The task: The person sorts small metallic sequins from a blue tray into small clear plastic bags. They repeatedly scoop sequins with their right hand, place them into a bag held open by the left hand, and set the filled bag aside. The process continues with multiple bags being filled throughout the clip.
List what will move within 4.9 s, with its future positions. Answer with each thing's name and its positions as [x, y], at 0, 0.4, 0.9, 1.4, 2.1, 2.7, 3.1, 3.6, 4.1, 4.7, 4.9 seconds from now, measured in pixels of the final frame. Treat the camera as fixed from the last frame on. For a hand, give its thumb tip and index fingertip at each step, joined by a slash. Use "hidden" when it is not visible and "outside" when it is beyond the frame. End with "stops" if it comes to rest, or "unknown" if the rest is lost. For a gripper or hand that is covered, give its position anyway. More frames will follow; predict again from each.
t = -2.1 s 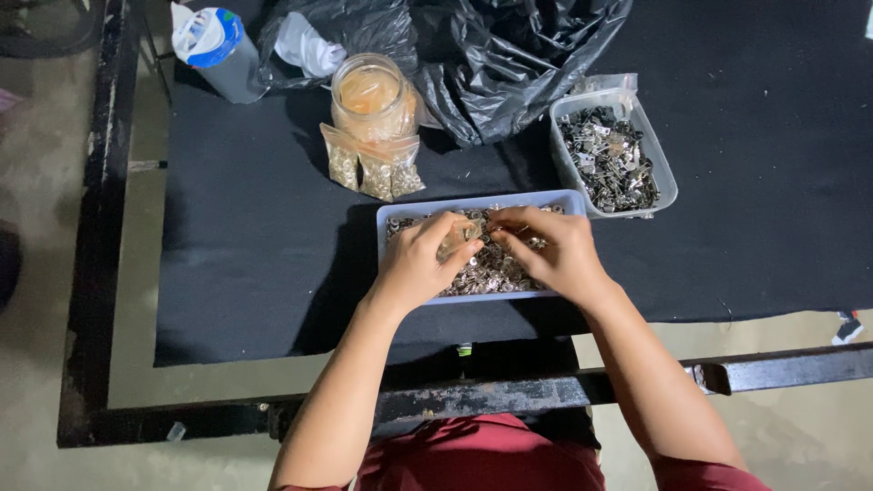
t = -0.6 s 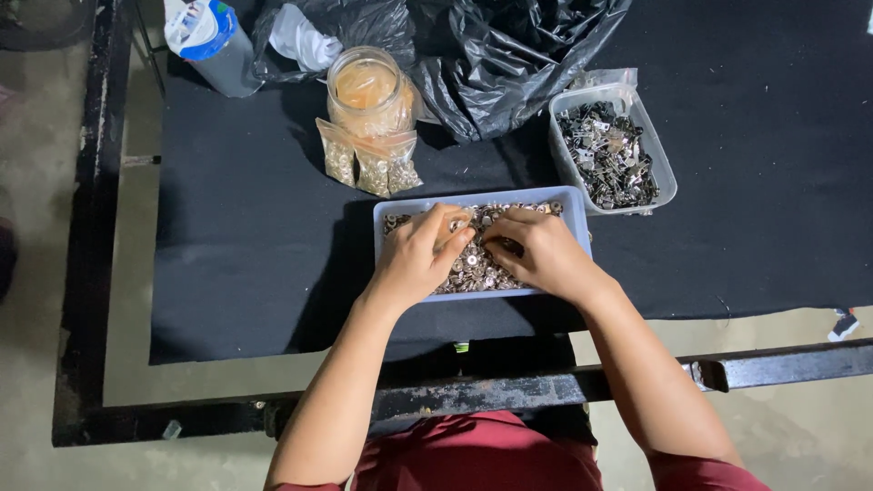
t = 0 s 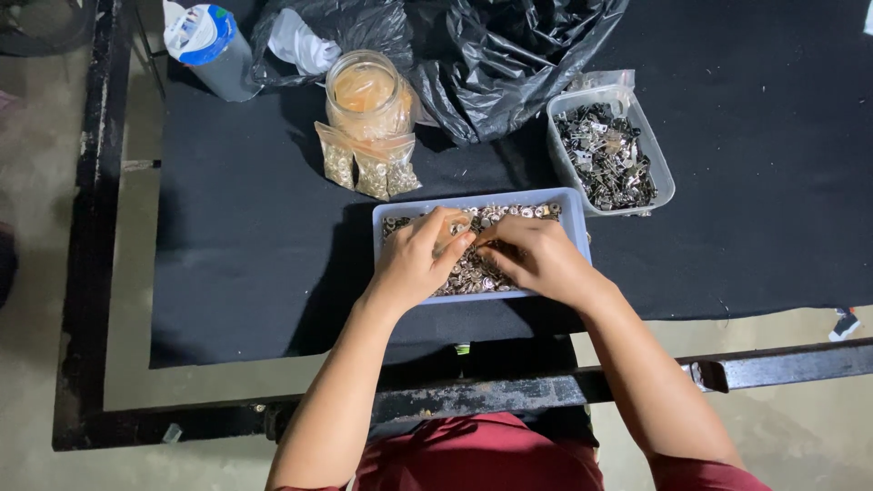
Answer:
right hand: [486, 254]/[479, 244] [489, 252]/[482, 244] [483, 267]/[477, 249] [486, 247]/[478, 243] [490, 242]/[483, 237] [485, 268]/[480, 246] [486, 255]/[482, 242] [479, 279]/[475, 250] [487, 256]/[482, 238] [494, 248]/[482, 234] [488, 245]/[481, 234]

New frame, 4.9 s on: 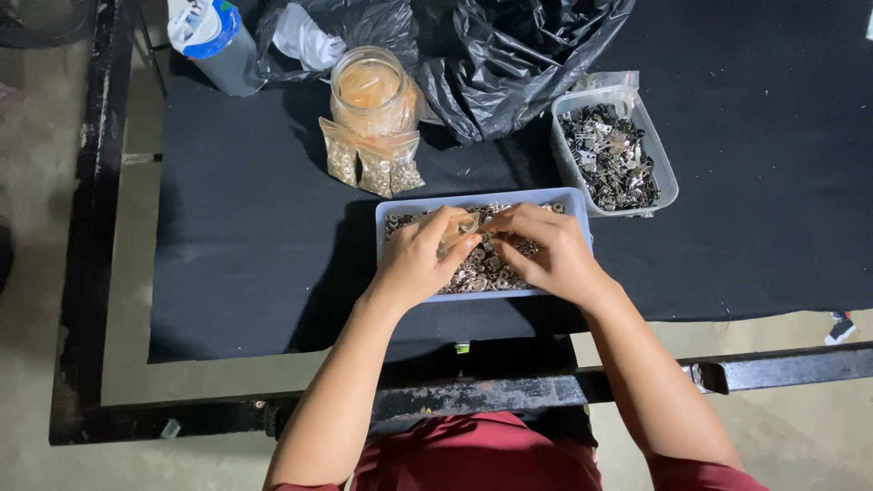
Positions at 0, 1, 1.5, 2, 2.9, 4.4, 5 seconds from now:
small clear zip bag with metallic sequins: [460, 229] [466, 241] [459, 237] [565, 218] [570, 224] [487, 249] [495, 248]
left hand: [476, 238]/[472, 220] [483, 250]/[479, 236] [482, 244]/[478, 227] [505, 234]/[499, 197] [540, 261]/[537, 249] [456, 239]/[468, 225] [466, 247]/[474, 237]
right hand: [492, 242]/[485, 232] [491, 242]/[496, 243] [495, 245]/[500, 215] [563, 228]/[542, 208] [539, 227]/[550, 214] [474, 254]/[470, 243] [466, 255]/[473, 240]

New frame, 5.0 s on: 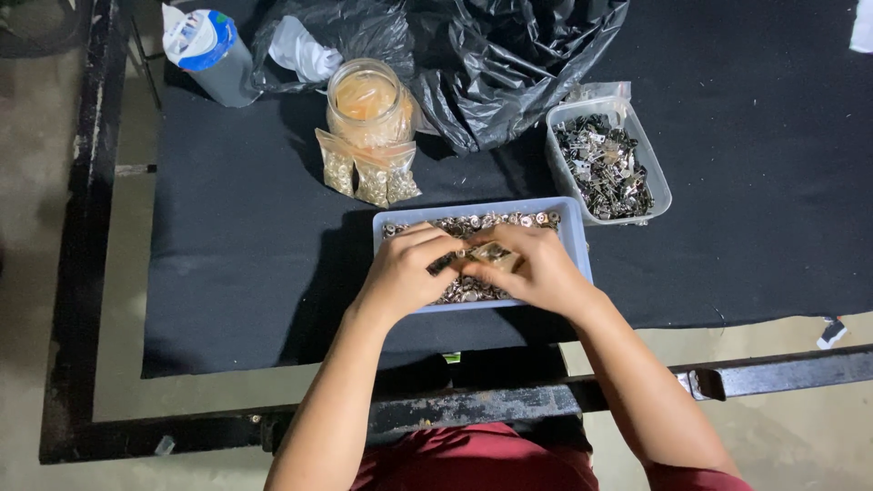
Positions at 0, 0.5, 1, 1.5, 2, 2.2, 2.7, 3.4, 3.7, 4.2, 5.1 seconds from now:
small clear zip bag with metallic sequins: [494, 258] [490, 262] [491, 267] [498, 254] [515, 243] [511, 249] [555, 213] [537, 225] [535, 225] [509, 253] [510, 257]
left hand: [464, 257]/[472, 247] [455, 250]/[472, 233] [456, 285]/[465, 250] [455, 262]/[465, 251] [450, 251]/[465, 244] [450, 252]/[465, 244] [479, 261]/[488, 256] [480, 275]/[487, 263] [478, 269]/[488, 258] [479, 266]/[475, 251] [487, 275]/[489, 263]
right hand: [465, 266]/[471, 250] [476, 277]/[470, 246] [470, 286]/[468, 255] [483, 261]/[484, 245] [498, 251]/[497, 238] [489, 254]/[484, 244] [523, 201]/[524, 211] [501, 216]/[509, 223] [503, 220]/[511, 224] [478, 265]/[479, 258] [483, 266]/[487, 272]

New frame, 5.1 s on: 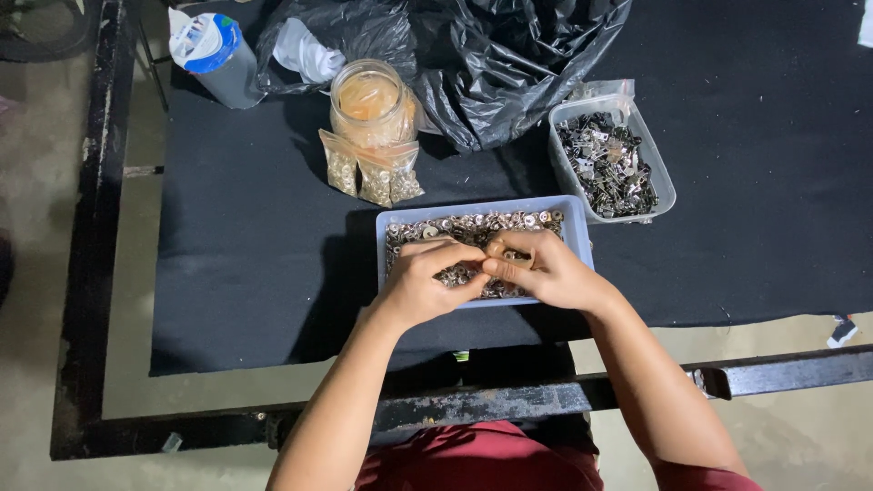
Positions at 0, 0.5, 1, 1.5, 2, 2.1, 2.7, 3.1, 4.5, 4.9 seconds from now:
small clear zip bag with metallic sequins: [513, 256] [514, 256] [509, 257] [511, 257] [509, 246] [507, 242] [495, 258] [516, 256] [481, 257] [479, 258]
left hand: [490, 274]/[491, 262] [488, 269]/[491, 259] [481, 269]/[486, 261] [471, 261]/[472, 262] [473, 253]/[473, 254] [472, 247]/[475, 245] [482, 253]/[486, 250] [508, 292]/[489, 214] [479, 259]/[480, 259] [477, 257]/[483, 261]
right hand: [485, 265]/[489, 272] [487, 261]/[488, 268] [483, 263]/[485, 268] [484, 267]/[483, 266] [487, 267]/[489, 246] [490, 266]/[495, 229] [486, 270]/[487, 257] [491, 252]/[493, 238] [485, 257]/[478, 244] [477, 274]/[482, 263]

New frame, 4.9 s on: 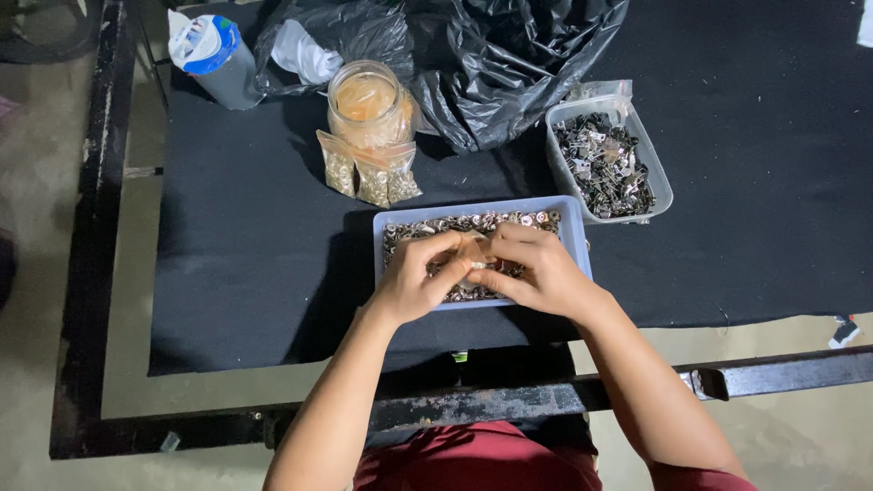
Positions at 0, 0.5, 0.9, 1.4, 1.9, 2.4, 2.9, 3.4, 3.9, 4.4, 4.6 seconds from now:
small clear zip bag with metallic sequins: [473, 258] [470, 255] [473, 257] [473, 265] [488, 227] [481, 197] [433, 183] [424, 162] [428, 168] stops
left hand: [472, 257]/[478, 261] [474, 250]/[473, 248] [474, 251]/[473, 249] [470, 248]/[475, 246] [422, 218]/[426, 219] [402, 202]/[400, 194] [408, 213]/[414, 208] [416, 215]/[414, 210] [417, 218]/[414, 210] [423, 214]/[421, 208] [431, 216]/[429, 211]
right hand: [472, 274]/[477, 263] [487, 254]/[490, 252] [492, 246]/[490, 243] [484, 253]/[484, 251] [509, 222]/[507, 222] [495, 183]/[493, 175] [438, 166]/[432, 163] [425, 165]/[425, 135] [492, 231]/[494, 191] [547, 261]/[514, 214] [542, 261]/[516, 246]

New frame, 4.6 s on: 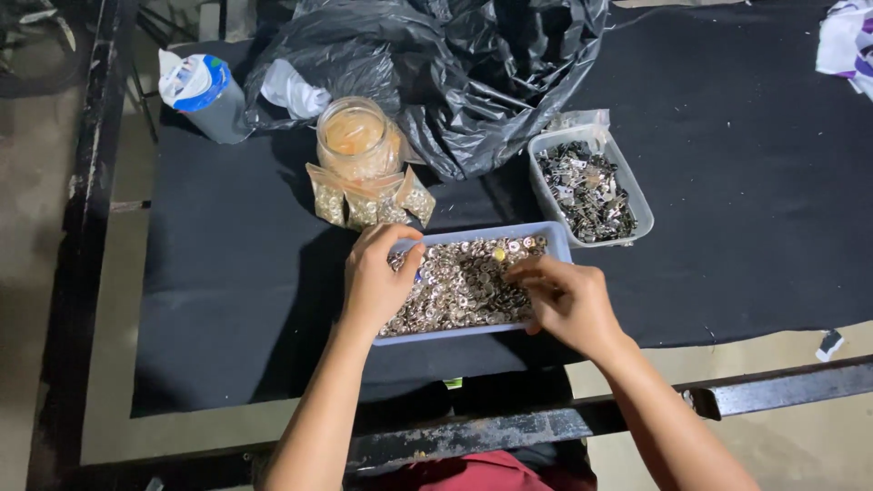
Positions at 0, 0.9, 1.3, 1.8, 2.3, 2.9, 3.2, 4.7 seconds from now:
small empty clear zip bag: hidden hidden hidden [453, 234] [471, 284] [472, 297] [474, 301] [473, 285]
left hand: [421, 246]/[419, 240] [374, 123]/[370, 120] [356, 131]/[359, 120] [444, 225]/[456, 221] [459, 262]/[471, 256] [445, 276]/[457, 262] [457, 275]/[468, 269] [447, 264]/[452, 260]
right hand: [531, 287]/[505, 274] [517, 279]/[515, 279] [518, 280]/[517, 282] [509, 283]/[511, 247] [475, 283]/[470, 270] [477, 276]/[473, 271] [471, 287]/[468, 274] [484, 274]/[481, 254]

